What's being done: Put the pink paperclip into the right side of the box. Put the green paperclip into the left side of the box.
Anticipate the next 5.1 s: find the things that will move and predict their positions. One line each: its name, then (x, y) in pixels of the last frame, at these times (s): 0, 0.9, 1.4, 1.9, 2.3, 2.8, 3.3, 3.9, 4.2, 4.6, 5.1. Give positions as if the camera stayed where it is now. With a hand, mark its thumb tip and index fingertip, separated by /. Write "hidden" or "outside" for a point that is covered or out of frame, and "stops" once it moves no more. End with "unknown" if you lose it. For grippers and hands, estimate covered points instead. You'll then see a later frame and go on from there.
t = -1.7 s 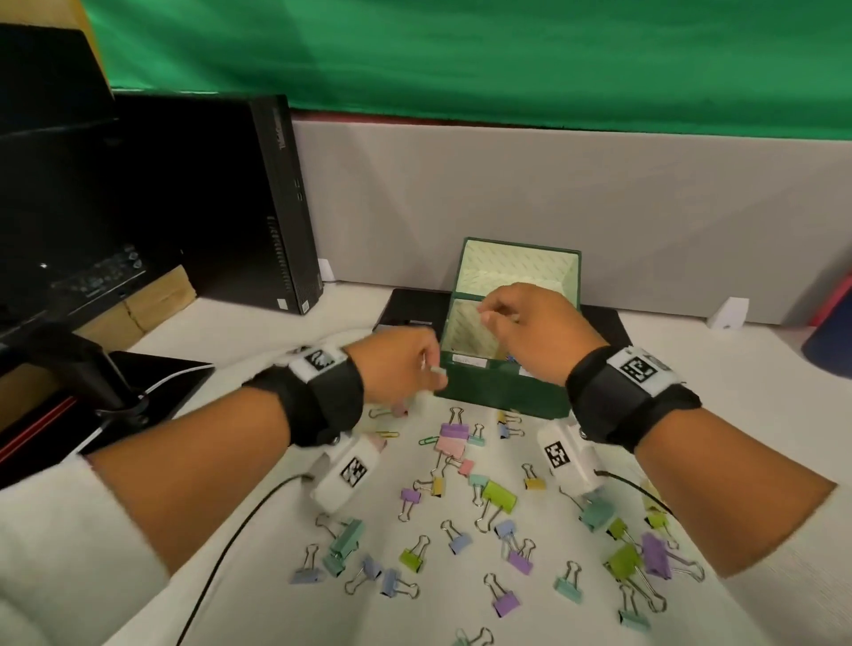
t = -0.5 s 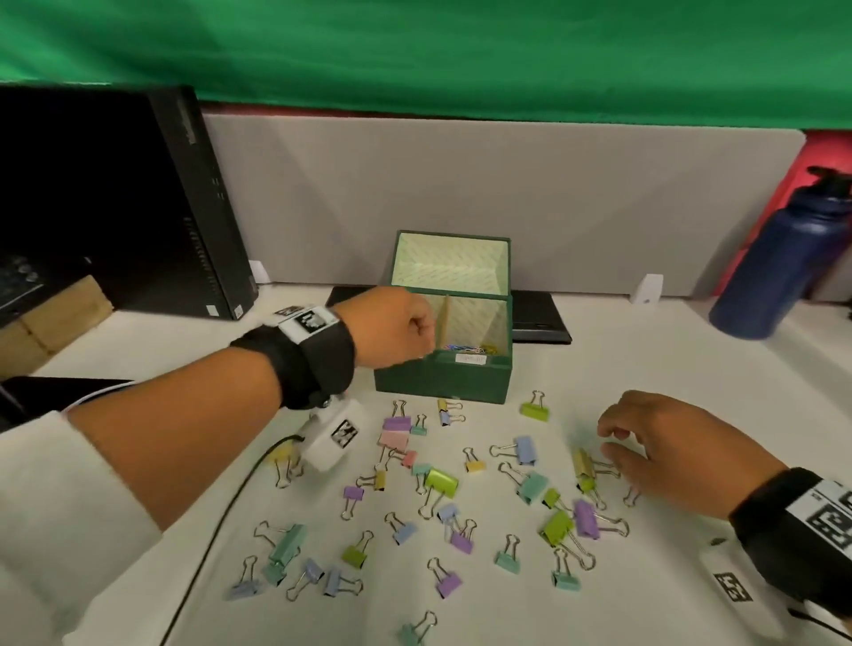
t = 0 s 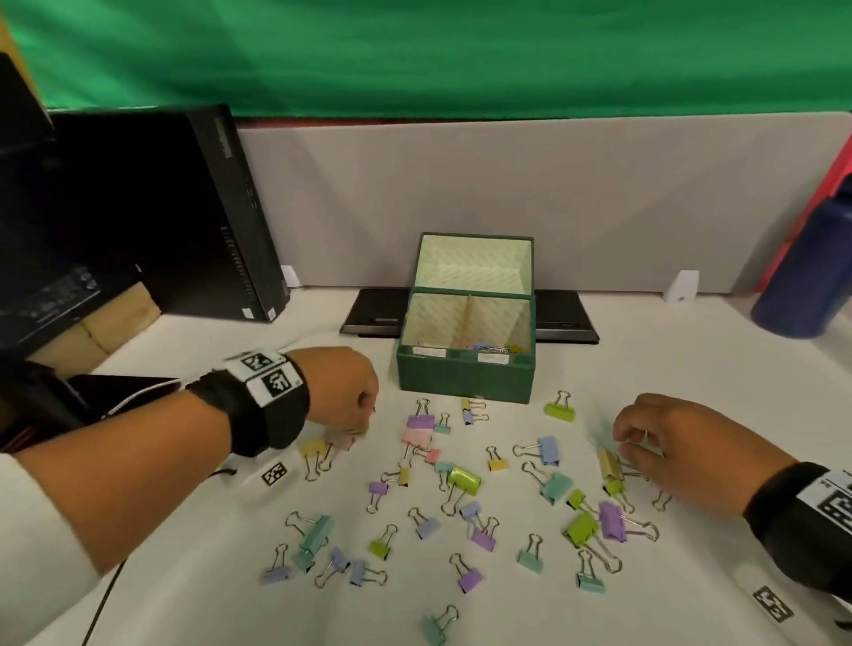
large pink binder clip: (418, 437) (418, 437) (390, 442) hidden hidden hidden hidden hidden hidden (468, 289) hidden
small pink binder clip: (431, 456) (431, 456) (408, 441) (386, 427) (381, 434) hidden hidden hidden hidden hidden hidden
left hand: (367, 416)/(359, 420) (392, 399)/(400, 410) (393, 460)/(397, 437) (386, 446)/(397, 424) (384, 440)/(383, 437) (497, 323)/(495, 312) (488, 304)/(493, 314) (497, 334)/(495, 335) (499, 343)/(489, 343) (476, 298)/(464, 278) (319, 450)/(327, 417)
right hand: (616, 449)/(612, 449) (454, 431)/(440, 430) (415, 455)/(425, 445) (458, 342)/(455, 339) (466, 298)/(462, 280) (638, 409)/(632, 398) (624, 415)/(621, 408) (622, 419)/(623, 419) (624, 418)/(627, 422) stops

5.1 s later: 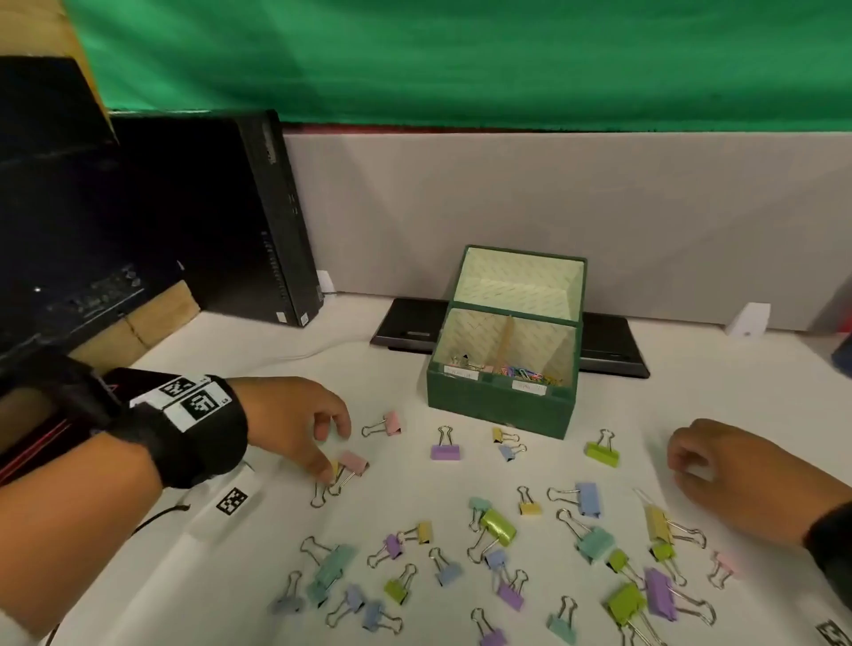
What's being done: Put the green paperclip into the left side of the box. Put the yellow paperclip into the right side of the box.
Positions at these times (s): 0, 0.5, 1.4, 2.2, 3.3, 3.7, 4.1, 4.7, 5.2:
wide purple binder clip: (446, 452) (446, 452) (446, 452) (446, 452) (446, 469) hidden hidden hidden hidden
blue binder clip: (288, 603) (288, 603) (288, 603) (288, 603) (288, 603) (288, 603) (288, 603) (288, 603) (284, 585)
large mint binder clip: (334, 563) (334, 563) (334, 563) (334, 563) (334, 563) (336, 551) (374, 422) hidden hidden
left hand: (340, 475)/(350, 438) (328, 477)/(315, 455) (351, 485)/(342, 454) (443, 324)/(461, 285) (332, 549)/(362, 515) (343, 574)/(350, 540) (402, 407)/(383, 406) (446, 352)/(457, 328) (301, 634)/(320, 555)
right hand: (671, 477)/(682, 481) (507, 465)/(495, 453) (494, 444)/(495, 443) (497, 340)/(482, 321) (443, 496)/(446, 489) (422, 525)/(427, 517) (463, 332)/(470, 334) (590, 406)/(568, 393) (727, 614)/(706, 590)

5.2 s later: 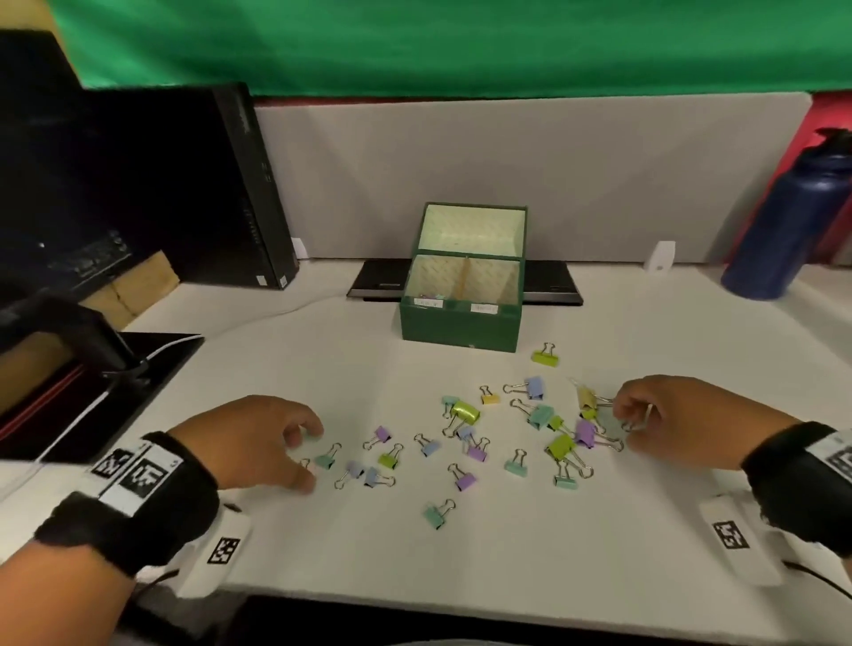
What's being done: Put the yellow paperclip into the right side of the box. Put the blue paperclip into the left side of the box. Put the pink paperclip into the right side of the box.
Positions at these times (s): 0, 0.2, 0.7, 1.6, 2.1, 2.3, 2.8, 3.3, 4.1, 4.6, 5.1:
small purple binder clip: (382, 434) (382, 434) (382, 434) (382, 434) (382, 434) (382, 434) (382, 434) (382, 434) (368, 422) hidden hidden
mint binder clip: (515, 466) (515, 466) (515, 466) (520, 459) (505, 305) (450, 255) hidden hidden hidden hidden hidden
small mint binder clip: (325, 461) (325, 461) (325, 461) (300, 440) (342, 451) hidden hidden hidden hidden hidden hidden
small blue binder clip: (355, 469) (355, 469) (355, 469) (355, 469) (356, 466) (343, 458) (401, 275) hidden hidden hidden hidden
purple binder clip: (477, 453) (477, 453) (477, 453) (477, 453) (477, 453) (477, 453) (477, 453) (477, 453) (481, 447) (486, 384) (490, 324)
small blue binder clip: (465, 432) (465, 432) (465, 432) (465, 432) (465, 432) (465, 432) (465, 432) (465, 432) hidden hidden (494, 318)
left hand: (318, 487)/(325, 439) (309, 476)/(310, 460) (305, 418)/(311, 439) (315, 423)/(331, 420) (359, 469)/(373, 454) (353, 468)/(350, 453) (409, 274)/(400, 279) (444, 272)/(439, 245) (376, 428)/(374, 424) (404, 449)/(398, 432) (393, 454)/(400, 431)
right hand: (630, 440)/(617, 427) (624, 445)/(623, 439) (563, 495)/(554, 491) (516, 473)/(494, 460) (474, 326)/(480, 321) (442, 265)/(439, 261) (501, 312)/(479, 310) (529, 317)/(511, 300) (474, 455)/(472, 450) (453, 436)/(468, 422) (490, 306)/(474, 304)

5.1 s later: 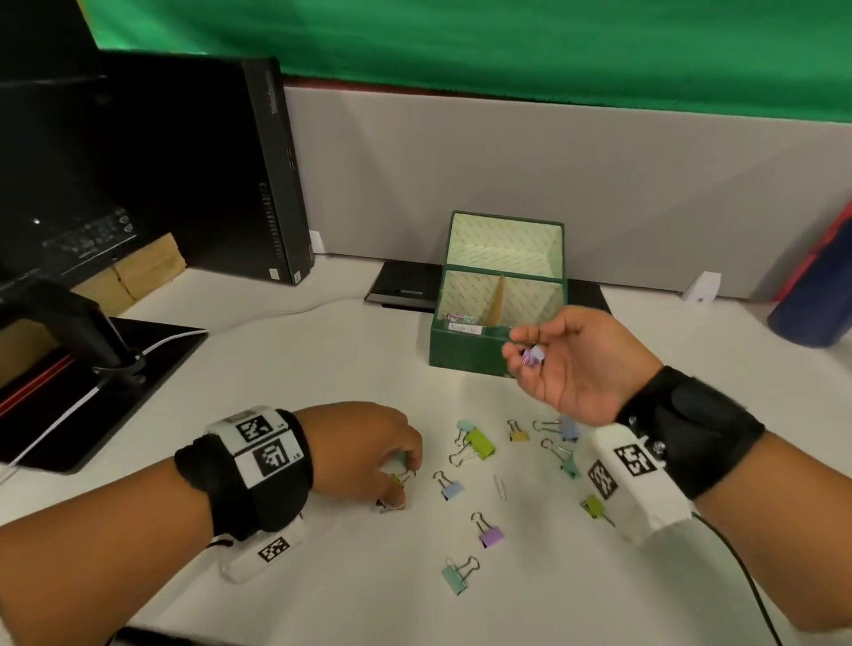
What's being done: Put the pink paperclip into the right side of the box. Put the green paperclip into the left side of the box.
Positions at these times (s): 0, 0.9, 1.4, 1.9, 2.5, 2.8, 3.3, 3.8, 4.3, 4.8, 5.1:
small blue binder clip: (450, 489) (450, 489) (450, 489) (450, 489) (450, 489) (452, 491) (444, 376) hidden hidden hidden hidden
mint binder clip: (455, 578) (455, 578) (455, 578) (455, 578) (455, 578) (456, 579) (495, 395) hidden hidden hidden hidden
blue binder clip: (387, 503) (380, 505) (380, 505) (374, 524) hidden hidden hidden hidden hidden hidden hidden
left hand: (412, 494)/(419, 466) (479, 276)/(480, 290) (452, 408)/(455, 407) (386, 506)/(386, 505) (404, 472)/(420, 474) (451, 495)/(474, 473) (448, 383)/(449, 380) (460, 310)/(474, 284) (475, 453)/(476, 434) (433, 386)/(436, 400) (456, 428)/(446, 414)
right hand: (535, 339)/(516, 334) (601, 398)/(588, 403) (658, 431)/(649, 433) (586, 537)/(577, 516) (506, 518)/(479, 517) (462, 586)/(442, 557) (484, 407)/(492, 408) (506, 325)/(491, 307) (522, 431)/(497, 428) (504, 398)/(514, 400) (564, 432)/(568, 416)

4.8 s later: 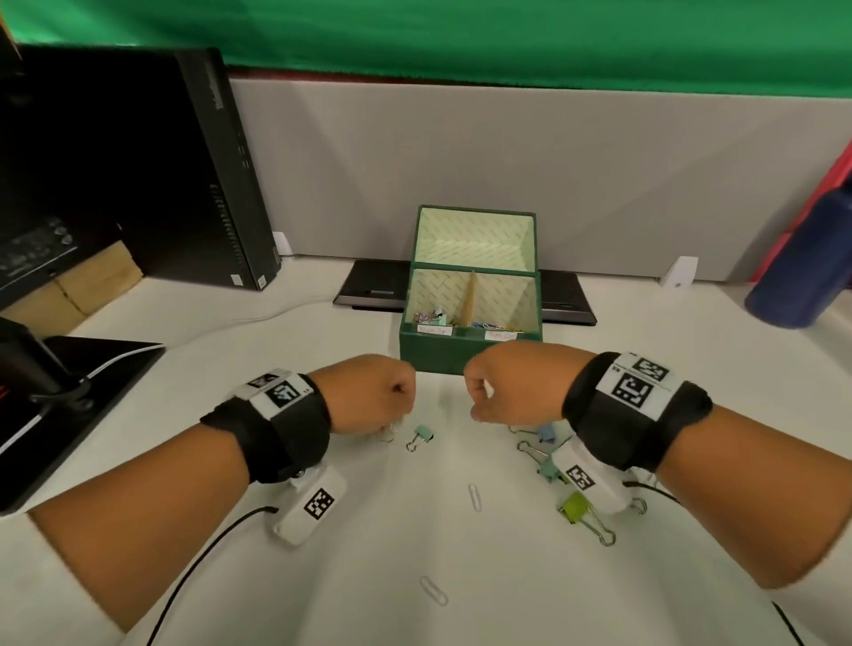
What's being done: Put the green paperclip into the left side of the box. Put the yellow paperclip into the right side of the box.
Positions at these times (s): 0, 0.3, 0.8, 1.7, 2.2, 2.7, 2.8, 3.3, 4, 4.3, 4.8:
large blue binder clip: (546, 433) (545, 427) (485, 297) hidden hidden hidden hidden hidden hidden hidden hidden
large mint binder clip: (549, 468) (549, 468) (549, 468) (549, 468) (549, 468) (545, 463) (542, 461) (531, 449) stops
small lime binder clip: (568, 474) (568, 474) (568, 474) (568, 474) (568, 474) (566, 476) (552, 478) (498, 410) (437, 317) stops
small lime binder clip: (610, 466) (610, 466) (610, 466) (610, 466) (610, 466) (610, 466) (610, 466) (610, 466) (635, 474) hidden hidden
left hand: (401, 394)/(404, 410) (427, 437)/(418, 422) (429, 311)/(423, 306) (488, 410)/(505, 408) (538, 470)/(562, 422) (562, 480)/(583, 463) (562, 486)/(571, 469) (501, 417)/(505, 410) (420, 340)/(415, 281) (399, 409)/(382, 397) (507, 446)/(544, 407)
right hand: (475, 404)/(486, 405) (540, 434)/(543, 417) (480, 308)/(484, 300) (660, 430)/(640, 428) (653, 482)/(649, 468) (638, 452)/(625, 469) (638, 443)/(618, 460) (614, 444)/(608, 445) (631, 495)/(634, 475) (492, 303)/(491, 297) (582, 362)/(571, 367)

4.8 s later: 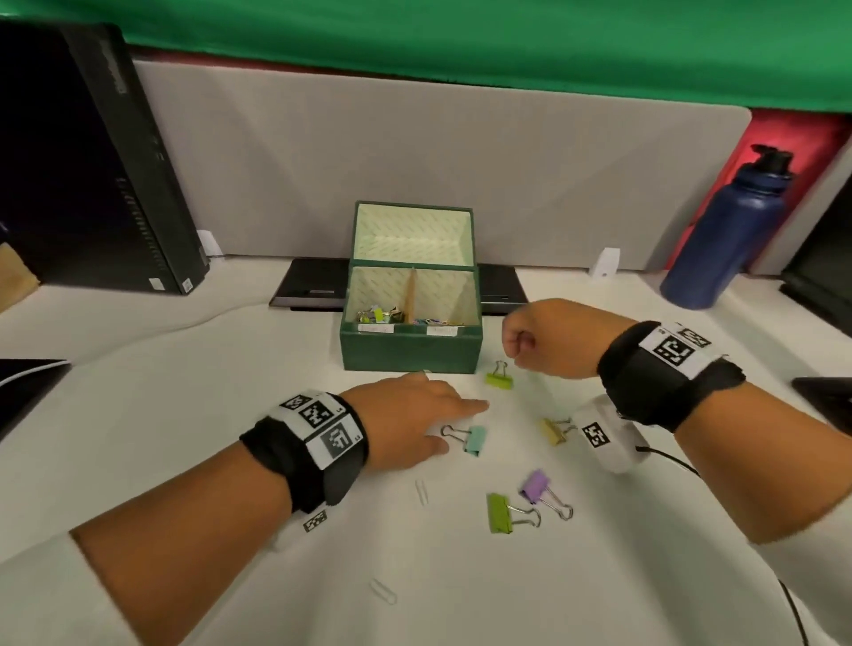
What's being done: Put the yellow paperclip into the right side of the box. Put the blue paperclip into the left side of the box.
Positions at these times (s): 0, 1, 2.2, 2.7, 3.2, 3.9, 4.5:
large lime binder clip: (499, 513) (493, 515) (363, 308) hidden hidden hidden hidden
left hand: (453, 438)/(487, 398) (490, 527)/(516, 510) (379, 313)/(395, 294) (418, 481)/(421, 482) (361, 506)/(386, 535) (415, 516)/(406, 521) (401, 297)/(402, 289)
right hand: (519, 351)/(510, 356) (510, 380)/(479, 367) (528, 375)/(522, 374) (528, 415)/(509, 424) (492, 344)/(487, 354) (530, 520)/(526, 473) (522, 488)/(521, 476)

